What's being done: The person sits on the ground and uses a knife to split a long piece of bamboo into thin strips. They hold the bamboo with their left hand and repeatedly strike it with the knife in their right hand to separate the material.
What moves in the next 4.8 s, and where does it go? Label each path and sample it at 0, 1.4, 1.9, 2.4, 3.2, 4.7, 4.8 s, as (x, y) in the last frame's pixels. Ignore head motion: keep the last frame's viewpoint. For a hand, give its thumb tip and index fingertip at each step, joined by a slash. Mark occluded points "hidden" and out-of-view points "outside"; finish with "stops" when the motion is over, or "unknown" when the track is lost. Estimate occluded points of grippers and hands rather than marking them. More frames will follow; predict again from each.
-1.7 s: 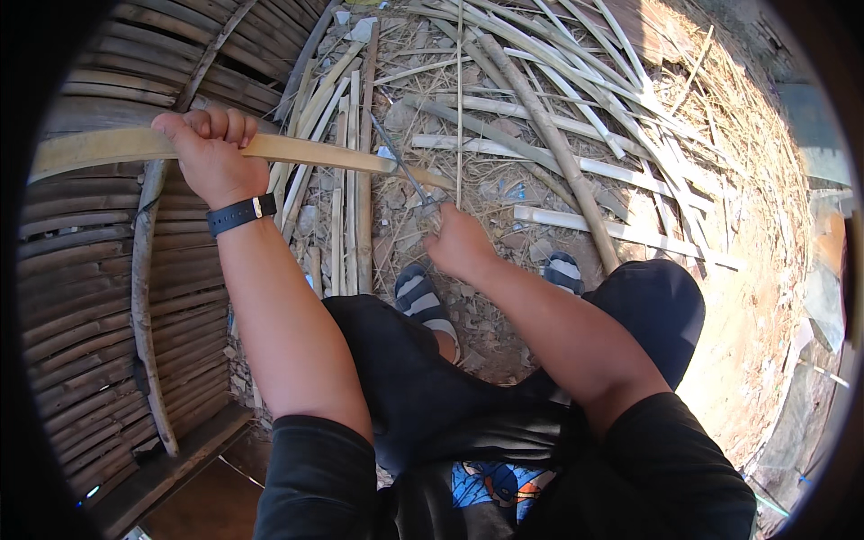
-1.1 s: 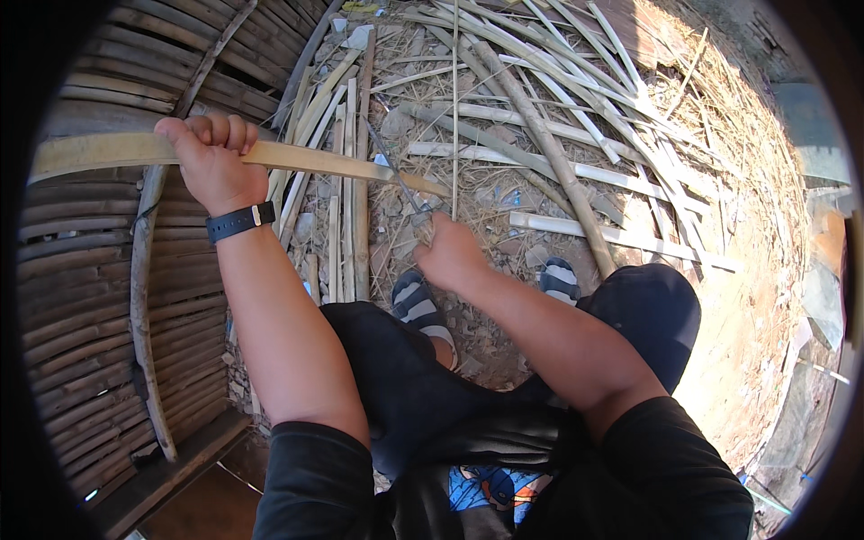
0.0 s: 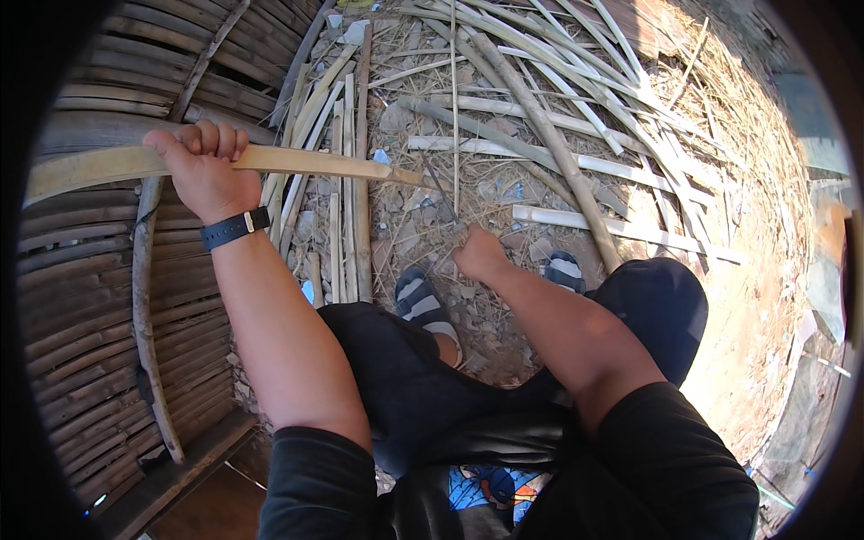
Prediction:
long flat bamboo strip: (263, 158) (280, 154) (229, 164) (194, 170) (189, 173) (248, 161) (247, 166)
long knife with wooden handle: (444, 197) (360, 174) (328, 119) (394, 71) (491, 3) (458, 44) (456, 45)
left hand: (141, 134)/(198, 145) (145, 126)/(201, 146) (50, 282)/(96, 252) unknown
right hand: (451, 248)/(464, 232) (414, 253)/(428, 228) (389, 212)/(403, 183) (490, 161)/(496, 127) (515, 113)/(525, 90) (506, 129)/(516, 92) (506, 130)/(516, 93)

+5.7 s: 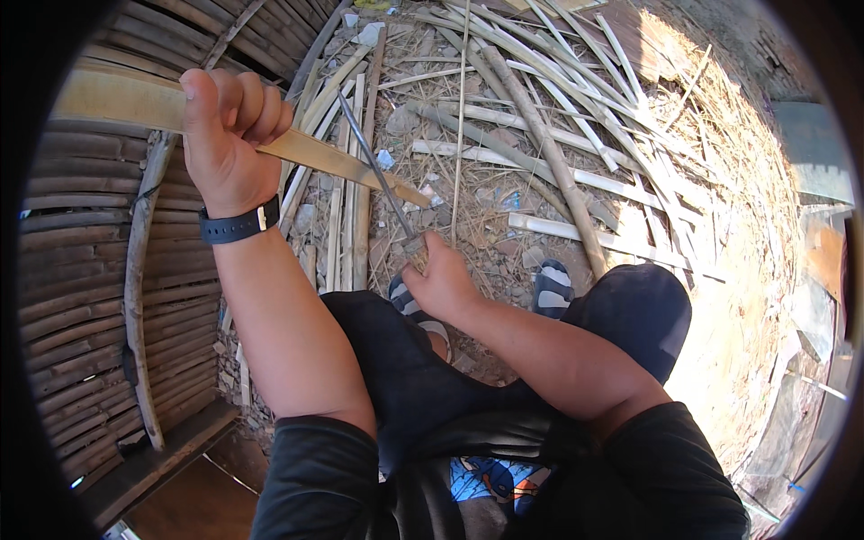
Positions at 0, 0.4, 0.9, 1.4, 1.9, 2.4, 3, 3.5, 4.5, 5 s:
long flat bamboo strip: (290, 146) (276, 142) (279, 142) (260, 164) (263, 163) (261, 162) (260, 158) (268, 148) (278, 143) (280, 145)
long knife with wooden handle: (382, 181) (364, 177) (362, 179) (358, 191) (383, 192) (385, 198) (382, 191) (346, 168) (337, 166) (334, 161)
left hand: (180, 81)/(226, 122) (177, 67)/(213, 114) (180, 67)/(204, 110) (150, 118)/(178, 136) (159, 106)/(183, 139) (163, 100)/(186, 131) (162, 101)/(184, 134) (169, 83)/(192, 123) (185, 93)/(216, 126) (196, 95)/(220, 122)
right hand: (407, 268)/(423, 252) (392, 262)/(406, 242) (391, 263)/(403, 237) (406, 265)/(416, 248) (412, 252)/(423, 230) (417, 262)/(428, 243) (417, 255)/(427, 237) (391, 245)/(404, 225) (390, 246)/(401, 224) (374, 246)/(385, 219)

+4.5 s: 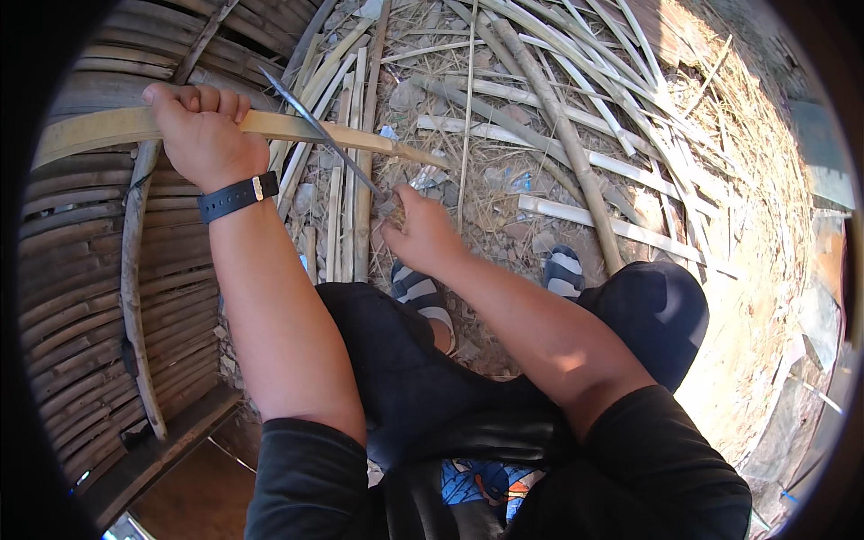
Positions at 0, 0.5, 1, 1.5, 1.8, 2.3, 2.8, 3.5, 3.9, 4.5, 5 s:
long flat bamboo strip: (259, 124) (263, 126) (265, 125) (269, 121) (265, 123) (264, 122) (263, 124) (269, 121) (264, 122) (265, 98) (265, 101)
long knife with wooden handle: (333, 144) (330, 140) (329, 140) (359, 144) (408, 159) (381, 150) (397, 157) (431, 165) (418, 163) (439, 169) (438, 166)
left hand: (156, 81)/(191, 112) (169, 81)/(195, 107) (172, 81)/(193, 107) (178, 75)/(202, 108) (175, 79)/(199, 105) (175, 76)/(197, 101) (175, 81)/(197, 109) (176, 71)/(203, 100) (119, 163)/(199, 104) (130, 103)/(203, 77) (136, 93)/(190, 72)
right hand: (390, 230)/(403, 206) (373, 231)/(386, 200) (376, 230)/(388, 202) (392, 238)/(408, 216) (433, 234)/(447, 220) (391, 231)/(403, 219) (412, 228)/(423, 210) (427, 225)/(442, 215) (429, 228)/(442, 213) (440, 231)/(455, 221) (436, 226)/(450, 214)

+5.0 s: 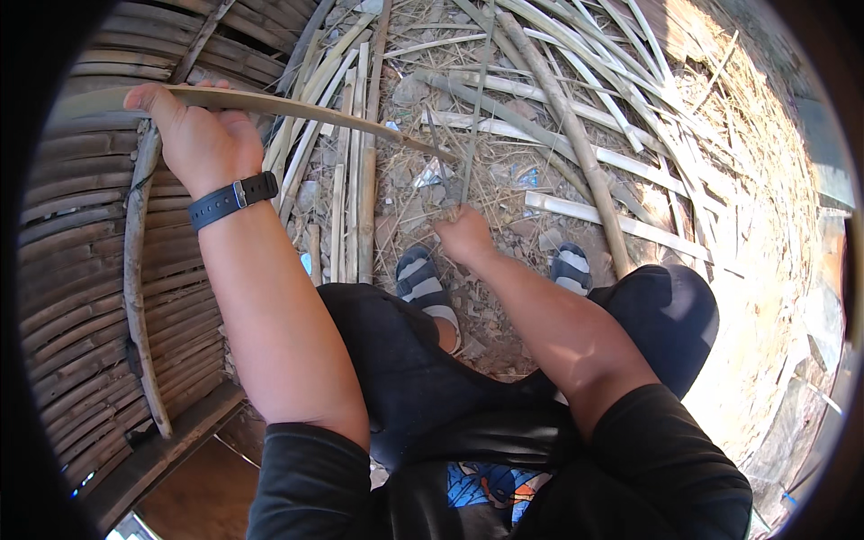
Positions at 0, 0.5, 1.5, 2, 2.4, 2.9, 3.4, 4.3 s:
long flat bamboo strip: (259, 103) (261, 120) (252, 155) (260, 143) (266, 141) (267, 136) (262, 148) (261, 148)
long knife with wooden handle: (440, 163) (417, 153) (388, 170) (411, 168) (413, 173) (390, 164) (338, 175) (362, 167)
left hand: (125, 102)/(181, 77) (113, 147)/(184, 111) (116, 202)/(173, 150) (114, 191)/(179, 140) (109, 185)/(176, 133) (113, 179)/(182, 123) (118, 195)/(178, 145) (115, 193)/(177, 142)
right hand: (439, 224)/(454, 211) (427, 219)/(437, 208) (417, 238)/(429, 221) (432, 234)/(443, 220) (434, 242)/(448, 225) (415, 244)/(427, 226) (395, 244)/(404, 223) (403, 240)/(417, 219)

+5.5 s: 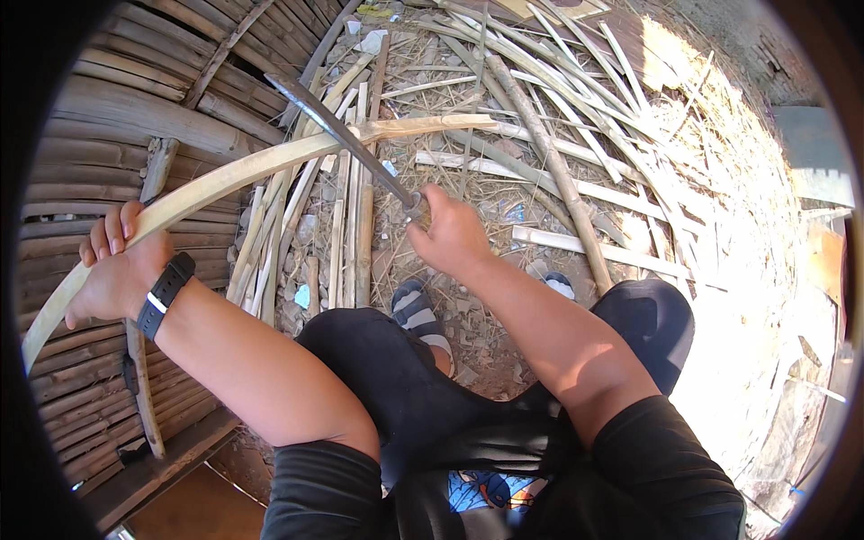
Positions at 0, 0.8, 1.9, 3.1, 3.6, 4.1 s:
long flat bamboo strip: (240, 173) (234, 159) (238, 158) (299, 146) (249, 98) (220, 180)
long knife with wooden handle: (356, 148) (450, 83) (473, 81) (531, 54) (420, 116) (438, 101)
left hand: (69, 328)/(90, 257) (73, 384)/(79, 320) (71, 392)/(75, 328) (101, 190)/(213, 139) (154, 132)/(263, 47) (43, 231)/(92, 130)
right hand: (413, 226)/(426, 194) (500, 178)/(511, 149) (514, 168)/(521, 147) (537, 136)/(538, 123) (478, 199)/(479, 171) (488, 188)/(488, 163)

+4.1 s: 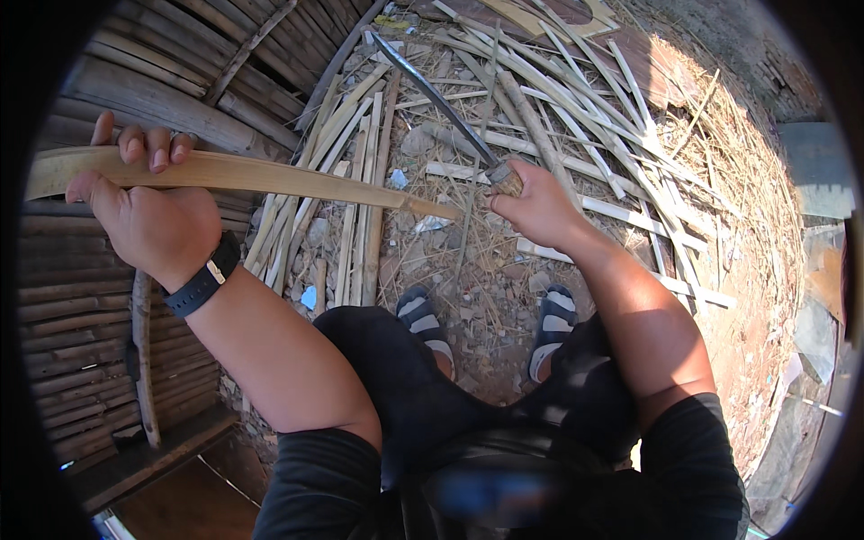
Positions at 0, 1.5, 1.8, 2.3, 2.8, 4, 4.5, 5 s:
long flat bamboo strip: (243, 173) (216, 190) (232, 181) (247, 192) (240, 210) (256, 199) (251, 200) (249, 202)
long knife with wooden handle: (450, 113) (355, 188) (408, 192) (391, 196) (387, 205) (352, 195) (386, 196) (436, 220)
left hand: (66, 199)/(121, 112) (44, 228)/(89, 188) (61, 194)/(89, 176) (40, 245)/(83, 196) (51, 269)/(87, 218) (64, 232)/(77, 230) (51, 243)/(79, 223) (43, 275)/(81, 221)
right hand: (493, 199)/(495, 175) (386, 273)/(393, 254) (418, 257)/(426, 239) (412, 257)/(421, 243) (414, 264)/(425, 253) (377, 270)/(386, 251) (401, 265)/(412, 250) (442, 271)/(454, 264)

